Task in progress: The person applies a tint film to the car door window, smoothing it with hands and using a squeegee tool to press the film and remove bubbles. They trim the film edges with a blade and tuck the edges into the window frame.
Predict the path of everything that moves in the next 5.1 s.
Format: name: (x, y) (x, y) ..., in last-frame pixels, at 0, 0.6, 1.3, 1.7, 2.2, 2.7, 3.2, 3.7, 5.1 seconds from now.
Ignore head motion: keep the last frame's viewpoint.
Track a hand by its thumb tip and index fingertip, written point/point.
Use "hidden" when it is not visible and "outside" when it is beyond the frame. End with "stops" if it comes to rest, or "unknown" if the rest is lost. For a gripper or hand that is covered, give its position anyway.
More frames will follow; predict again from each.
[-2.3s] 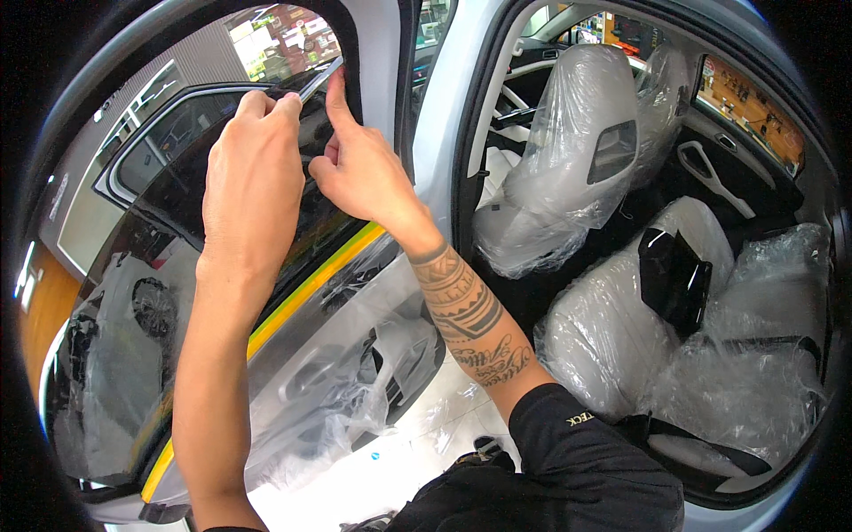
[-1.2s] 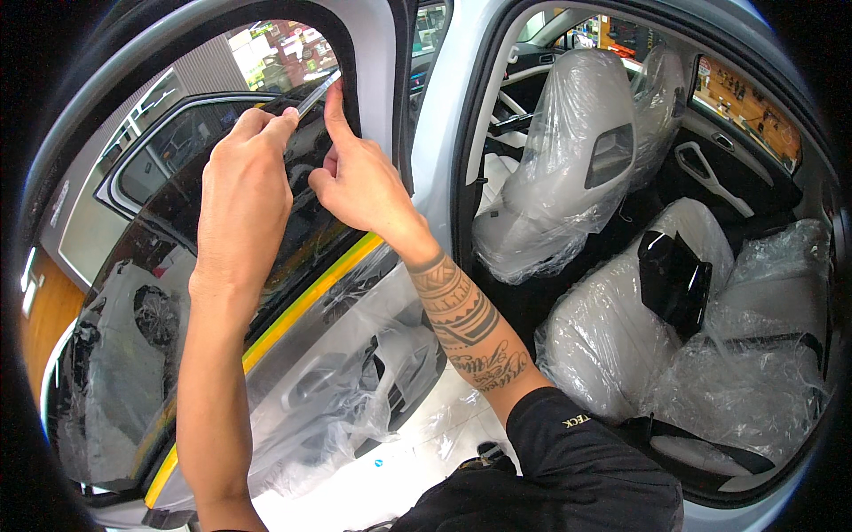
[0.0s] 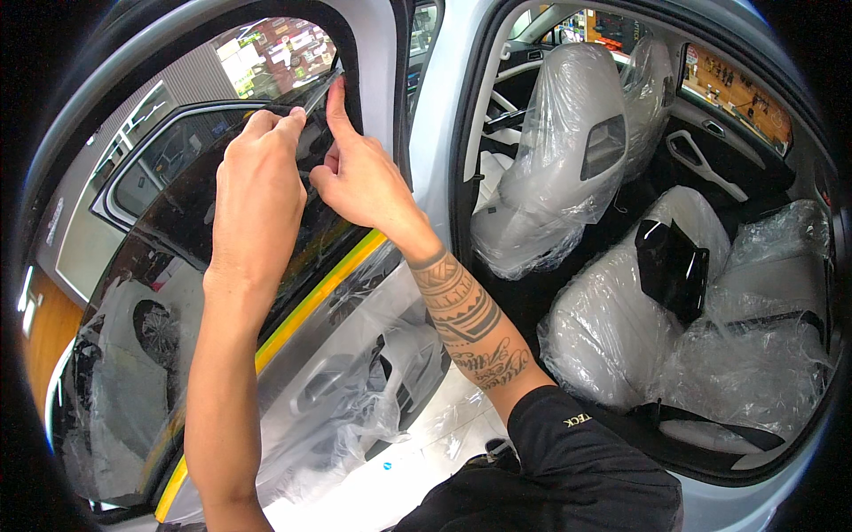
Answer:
slim silver utility knife: (315, 100) (317, 100) (315, 99) (316, 98) (313, 100) (308, 101) (296, 107) (292, 109) (281, 118)
left hand: (278, 156)/(297, 110) (286, 157)/(296, 114) (291, 152)/(296, 115) (290, 154)/(296, 114) (280, 157)/(291, 114) (269, 157)/(283, 116) (257, 160)/(273, 119) (255, 155)/(270, 121) (256, 172)/(267, 132)

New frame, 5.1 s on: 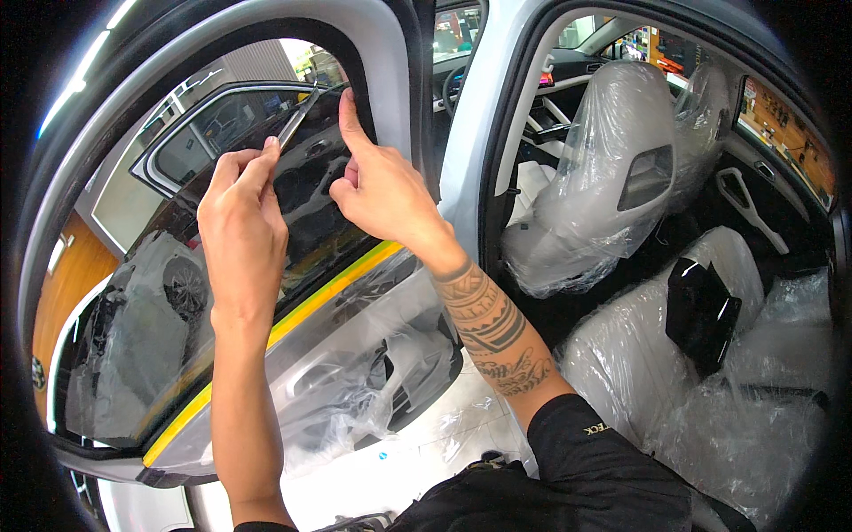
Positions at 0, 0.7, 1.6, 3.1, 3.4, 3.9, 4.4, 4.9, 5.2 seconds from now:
slim silver utility knife: (290, 128) (315, 186) (100, 411) (80, 419) (81, 408) (81, 404) (90, 369) (122, 300) (169, 233)
left hand: (264, 179)/(275, 141) (284, 236)/(285, 197) (116, 438)/(87, 425) (105, 435)/(73, 423) (103, 434)/(71, 423) (69, 412)/(67, 412) (69, 414)/(68, 410) (67, 415)/(68, 413) (69, 421)/(67, 418)
right hand: (344, 186)/(358, 89) (349, 162)/(358, 87) (127, 416)/(97, 412) (104, 429)/(83, 417) (104, 410)/(83, 408) (100, 401)/(80, 401) (115, 366)/(89, 367) (157, 296)/(122, 294) (213, 235)/(178, 228)

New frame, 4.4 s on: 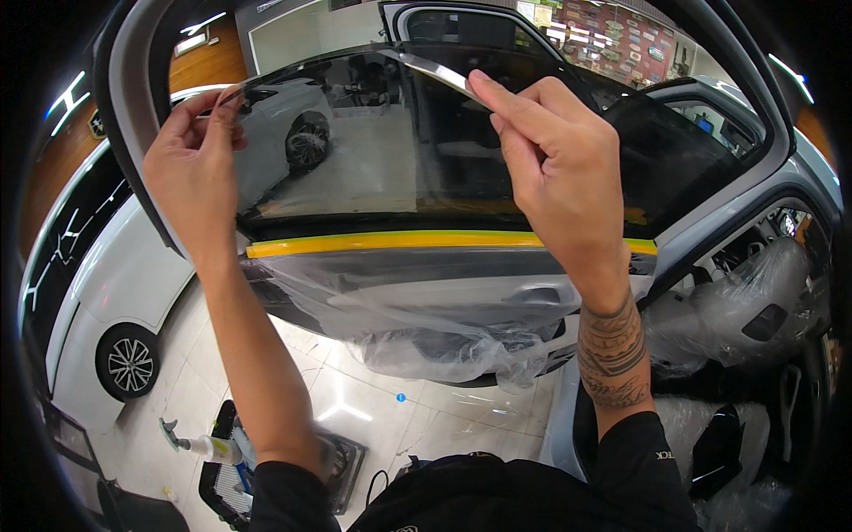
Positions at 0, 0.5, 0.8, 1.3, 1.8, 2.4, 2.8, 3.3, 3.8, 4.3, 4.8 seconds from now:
slim silver utility knife: (450, 78) (590, 100) (654, 123) (710, 159) (724, 172) (666, 235) (582, 275) (391, 205) (383, 205) (380, 215) (386, 214)
dark tint film sheet: (410, 144) (410, 144) (410, 144) (410, 144) (410, 144) (410, 144) (410, 144) (589, 145) (591, 149) (531, 139) (599, 146)
left hand: (234, 94)/(226, 94) (213, 100)/(202, 106) (190, 116)/(181, 118) (168, 129)/(161, 128) (159, 136)/(154, 130) (529, 273)/(518, 241) (572, 266)/(570, 258) (392, 200)/(390, 201) (380, 206)/(368, 176) (377, 208)/(362, 178) (379, 211)/(368, 173)
right hand: (512, 121)/(476, 77) (623, 141)/(613, 104) (672, 160)/(670, 134) (716, 186)/(718, 165) (729, 196)/(731, 177) (674, 270)/(659, 256) (612, 278)/(628, 241) (634, 151)/(713, 162) (631, 161)/(705, 161) (660, 164)/(711, 168) (671, 162)/(723, 163)

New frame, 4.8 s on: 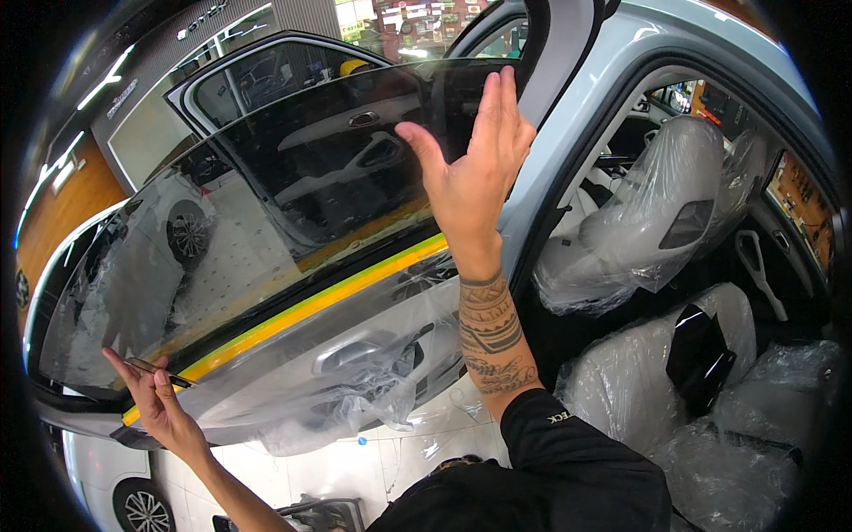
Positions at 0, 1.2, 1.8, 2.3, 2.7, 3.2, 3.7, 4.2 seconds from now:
dark tint film sheet: (258, 203) (253, 204) (246, 196) (245, 195) (247, 192) (254, 187) (258, 188) (260, 182)
left hand: (152, 375)/(134, 346) (155, 373)/(148, 352) (151, 371)/(158, 364) (158, 364)/(169, 362) (145, 375)/(154, 365) (150, 372)/(160, 369) (150, 367)/(160, 366) (148, 371)/(151, 363)
right hand: (397, 131)/(489, 79) (389, 131)/(483, 77) (386, 131)/(495, 67) (390, 127)/(506, 62) (386, 140)/(491, 81) (339, 180)/(472, 98) (365, 119)/(475, 73) (388, 154)/(490, 103)

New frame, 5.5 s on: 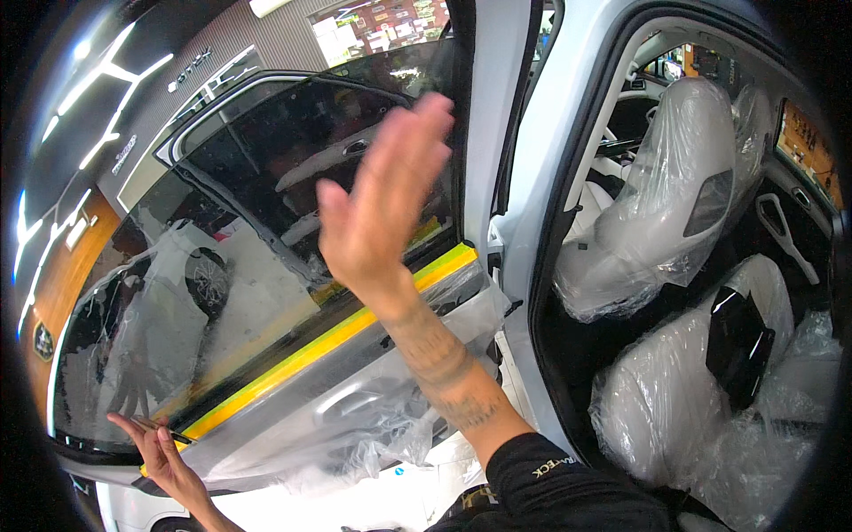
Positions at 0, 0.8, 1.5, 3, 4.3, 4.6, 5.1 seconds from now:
slim silver utility knife: (165, 431) (161, 454) (159, 474) (355, 146) (403, 79) stops
dark tint film sheet: (253, 226) (243, 244) stops
left hand: (153, 430)/(166, 433) (186, 419)/(184, 411) (156, 479)/(162, 460) (330, 199)/(352, 187) (388, 160)/(377, 125) (387, 160)/(376, 126) (376, 152)/(373, 113)
right hand: (326, 198)/(411, 108) (395, 183)/(457, 133) (126, 421)/(102, 423) (416, 155)/(441, 76) (410, 152)/(457, 59) stops

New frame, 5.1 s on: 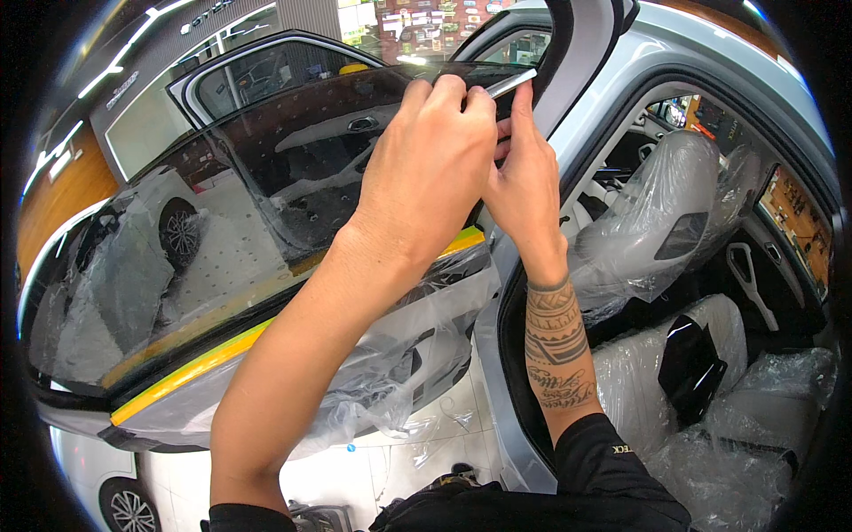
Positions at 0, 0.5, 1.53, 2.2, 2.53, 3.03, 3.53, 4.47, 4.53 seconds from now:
slim silver utility knife: (503, 86) (507, 82) (498, 81) (475, 83) (450, 87) (446, 81) (422, 85) (126, 225) (112, 242)
left hand: (466, 135)/(473, 105) (462, 122)/(477, 95) (448, 108)/(469, 87) (420, 122)/(431, 103) (389, 123)/(411, 93) (392, 110)/(407, 86) (368, 121)/(383, 97) (112, 291)/(111, 262) (100, 305)/(97, 279)

